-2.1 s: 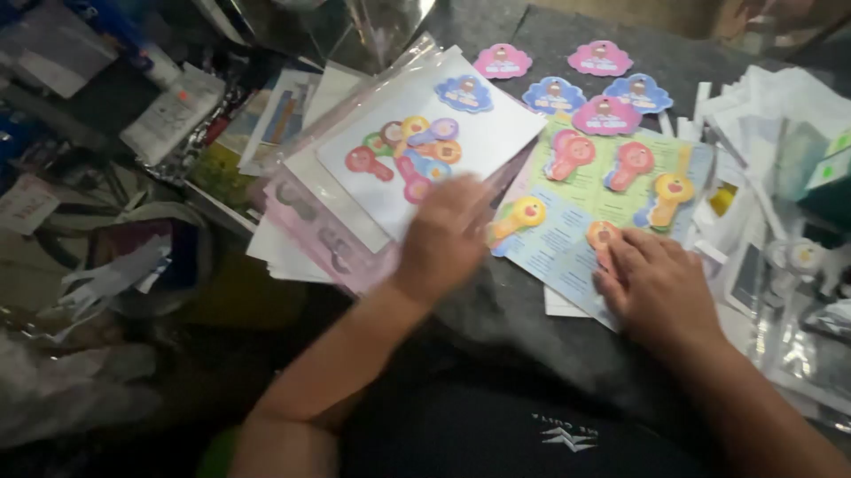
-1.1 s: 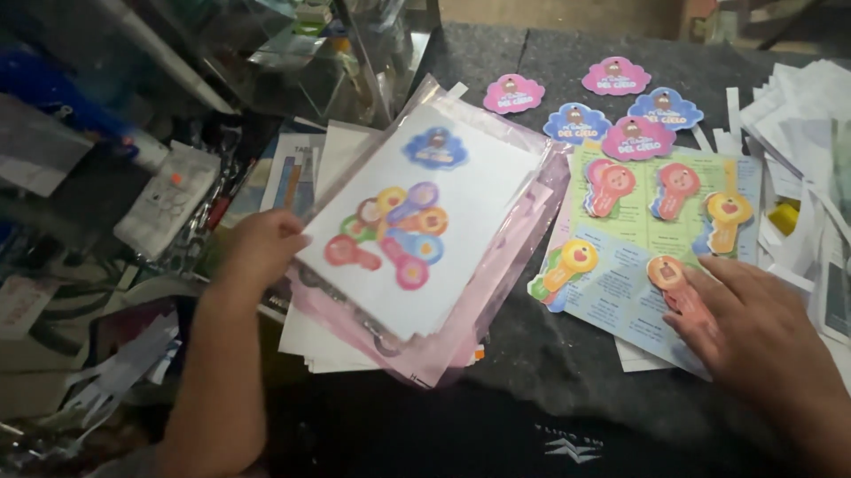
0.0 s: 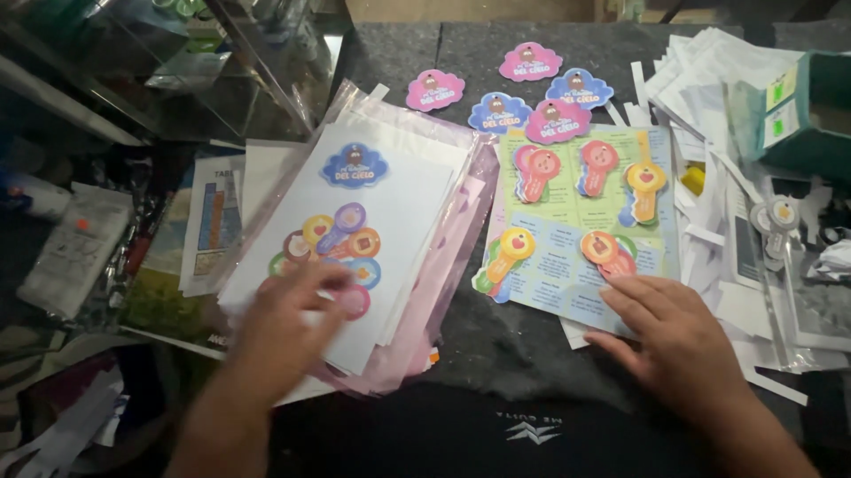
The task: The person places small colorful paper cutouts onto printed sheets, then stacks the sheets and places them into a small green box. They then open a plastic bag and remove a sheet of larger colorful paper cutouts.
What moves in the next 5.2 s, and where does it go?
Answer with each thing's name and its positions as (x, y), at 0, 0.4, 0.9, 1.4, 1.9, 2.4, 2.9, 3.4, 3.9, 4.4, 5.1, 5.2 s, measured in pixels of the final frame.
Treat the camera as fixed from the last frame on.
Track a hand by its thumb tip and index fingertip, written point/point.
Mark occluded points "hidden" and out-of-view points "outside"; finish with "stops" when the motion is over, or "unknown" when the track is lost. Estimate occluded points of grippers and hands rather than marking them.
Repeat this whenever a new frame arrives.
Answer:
yellow-topped stack of key cutouts: (508, 255) (508, 255) (509, 239) (513, 243) (519, 247) (530, 251) (530, 257) (546, 263) (555, 248) (553, 253) (429, 183) (431, 189)
left hand: (359, 299)/(356, 282) (501, 290)/(480, 270) (494, 266)/(484, 242) (499, 263)/(481, 242) (523, 249)/(493, 249) (512, 260)/(519, 253) (526, 269)/(523, 267) (538, 268)/(542, 261) (549, 264)/(550, 254) (550, 256)/(555, 263) (404, 190)/(412, 185) (408, 202)/(411, 186)
right hand: (590, 338)/(604, 294) (595, 332)/(602, 296) (612, 330)/(616, 303) (620, 324)/(620, 301) (618, 323)/(617, 302) (580, 269)/(572, 235) (554, 256)/(535, 247) (564, 246)/(554, 243) (572, 247)/(560, 216) (576, 247)/(559, 224) (657, 203)/(650, 188) (648, 223)/(644, 222)

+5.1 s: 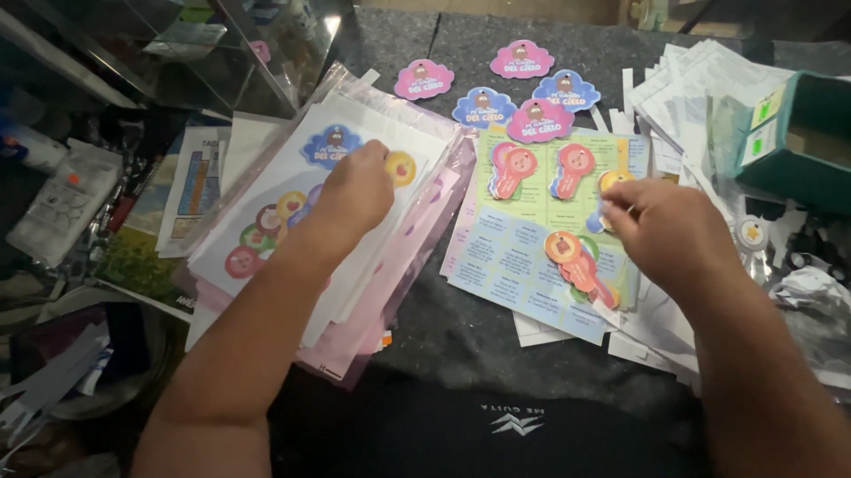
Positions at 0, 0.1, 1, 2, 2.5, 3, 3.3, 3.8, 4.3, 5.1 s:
yellow-topped stack of key cutouts: (395, 171) (397, 177) (392, 194) stops
orange-topped stack of key cutouts: (574, 260) (574, 260) (572, 253) (570, 258) (542, 258) (551, 256) (555, 258) (559, 254) stops
left hand: (370, 176)/(380, 172) (373, 188)/(378, 174) (555, 248)/(554, 241) (549, 250)/(552, 241) (532, 258)/(535, 230) (523, 255)/(533, 256) (535, 254)/(536, 250) (540, 252)/(534, 247) (540, 262)/(539, 246) (534, 256)/(550, 238)
right hand: (604, 211)/(603, 196) (595, 230)/(596, 230) (576, 264)/(584, 250) (594, 271)/(606, 232) (563, 263)/(562, 255) (549, 262)/(553, 250) (565, 266)/(570, 247) (587, 266)/(585, 247) (581, 259)/(576, 241) (598, 252)/(585, 248)

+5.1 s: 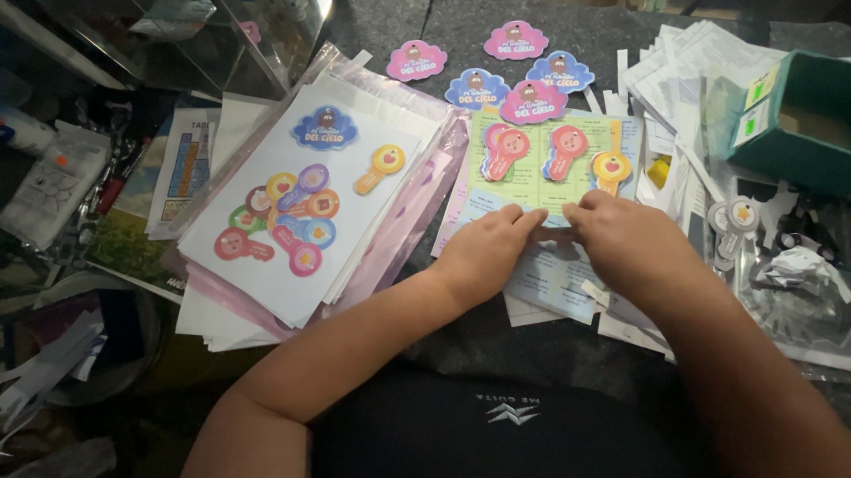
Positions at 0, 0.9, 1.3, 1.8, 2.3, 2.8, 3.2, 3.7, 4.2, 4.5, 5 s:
orange-topped stack of key cutouts: (552, 232) (539, 214) (531, 214) (519, 195) (369, 159) (374, 135) stops
pink-topped stack of key cutouts: (504, 149) (504, 149) (504, 149) (504, 149) (504, 149) (504, 149) (504, 149) (512, 153) (519, 154) (518, 154) (539, 185)
left hand: (523, 236)/(538, 219) (542, 241)/(543, 217) (531, 247)/(535, 223) (525, 208)/(526, 214) (366, 170)/(358, 186) (365, 143)/(365, 134) (352, 153)/(344, 150) (519, 162)/(494, 140) (526, 159)/(505, 127) (524, 150)/(514, 120) (530, 205)/(545, 184)
right hand: (585, 231)/(573, 228) (547, 233)/(544, 243) (533, 241)/(532, 252) (519, 225)/(519, 238) (528, 234)/(523, 223) (529, 243)/(521, 229) (529, 241)/(518, 227) (531, 235)/(523, 224) (536, 233)/(527, 223) (539, 232)/(529, 219) (555, 200)/(563, 167)

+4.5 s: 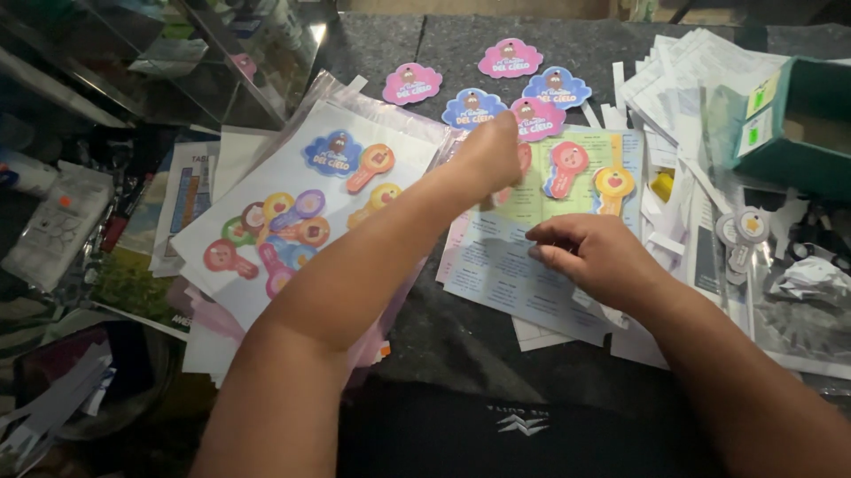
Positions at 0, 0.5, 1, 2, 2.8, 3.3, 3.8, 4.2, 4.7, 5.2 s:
pink-topped stack of key cutouts: (513, 170) (535, 204) (528, 212) (524, 234) (464, 172) (367, 117) (416, 142) (412, 138) (383, 69) (408, 86)
left hand: (520, 164)/(508, 135) (528, 221)/(542, 199) (544, 230)/(536, 211) (491, 235)/(495, 239) (468, 173)/(473, 180) (351, 123)/(356, 126) (408, 153)/(407, 146) (403, 139)/(397, 137) (374, 72)/(375, 72) (403, 113)/(394, 92)
right hand: (538, 248)/(528, 236) (552, 216)/(558, 183) (560, 214)/(550, 189) (543, 239)/(533, 226) (542, 222)/(541, 197) (542, 231)/(537, 198) (539, 229)/(537, 203) (541, 231)/(533, 204) (536, 237)/(534, 209) (538, 239)/(532, 212)

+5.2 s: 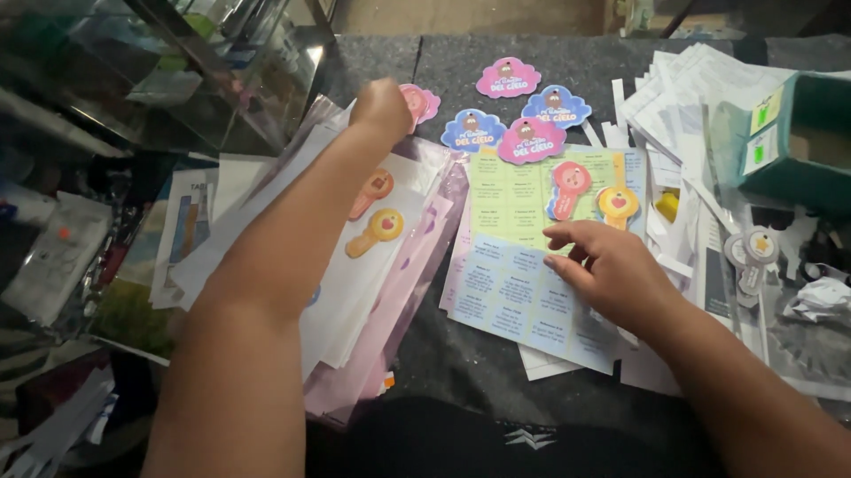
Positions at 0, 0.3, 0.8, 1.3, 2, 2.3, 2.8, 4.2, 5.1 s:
pink-topped stack of key cutouts: (569, 186) (569, 186) (572, 188) (573, 184) (563, 192) (565, 192) (568, 187) (530, 70) (516, 74)
yellow-topped stack of key cutouts: (617, 207) (617, 207) (617, 207) (617, 207) (617, 207) (617, 207) (617, 207) (617, 207) (626, 231)
left hand: (408, 131)/(398, 110) (410, 124)/(408, 107) (568, 183)/(573, 166) (567, 196)/(576, 171) (575, 191)/(571, 179) (579, 187)/(574, 178) (574, 188)/(580, 175) (517, 63)/(533, 48) (608, 234)/(630, 195)
right hand: (552, 262)/(544, 234) (552, 263)/(547, 239) (541, 268)/(544, 259) (541, 267)/(545, 259) (542, 270)/(545, 260) (543, 264)/(544, 263) (546, 266)/(546, 259) (612, 226)/(601, 217) (661, 206)/(653, 186)

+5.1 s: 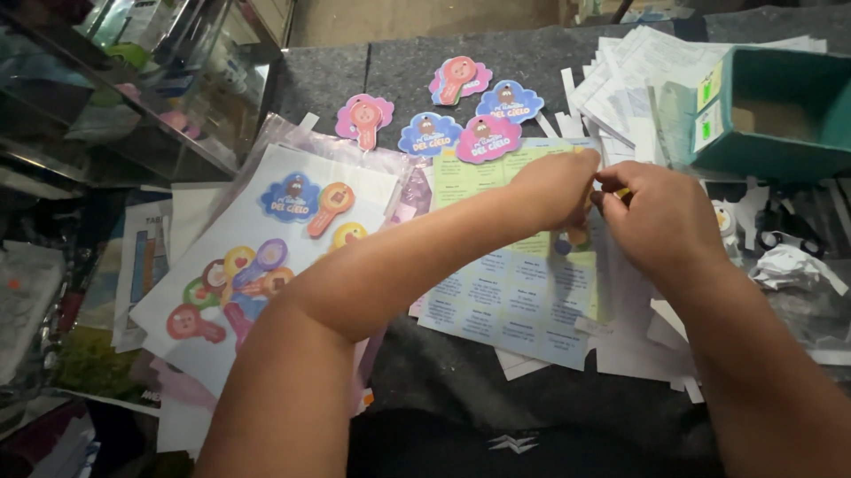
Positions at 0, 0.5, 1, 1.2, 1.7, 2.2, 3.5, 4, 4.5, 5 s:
orange-topped stack of key cutouts: (331, 207) hidden hidden hidden hidden hidden (318, 213) (414, 193) (273, 133) (272, 105)
yellow-topped stack of key cutouts: (578, 223) (473, 125) (429, 142) (428, 140) (424, 136) stops
pink cloud-shaped paper tag: (488, 139) (488, 139) (488, 139) (488, 139) (495, 135) (514, 224) (514, 224) (508, 224) (497, 166) hidden
left hand: (566, 227)/(582, 186) (471, 99)/(479, 99) (420, 113)/(427, 92) (497, 139)/(491, 110) (479, 135)/(495, 119) (500, 185)/(517, 159) (322, 208)/(334, 190) (426, 196)/(428, 165) (298, 135)/(286, 114) (302, 107)/(286, 88)
right hand: (607, 196)/(598, 177) (591, 197)/(598, 179) (589, 202)/(595, 181) (591, 201)/(596, 182) (591, 199)/(597, 184) (581, 209)/(587, 193) (572, 216)/(573, 199) (507, 242)/(529, 194) (515, 169)/(521, 163) unknown

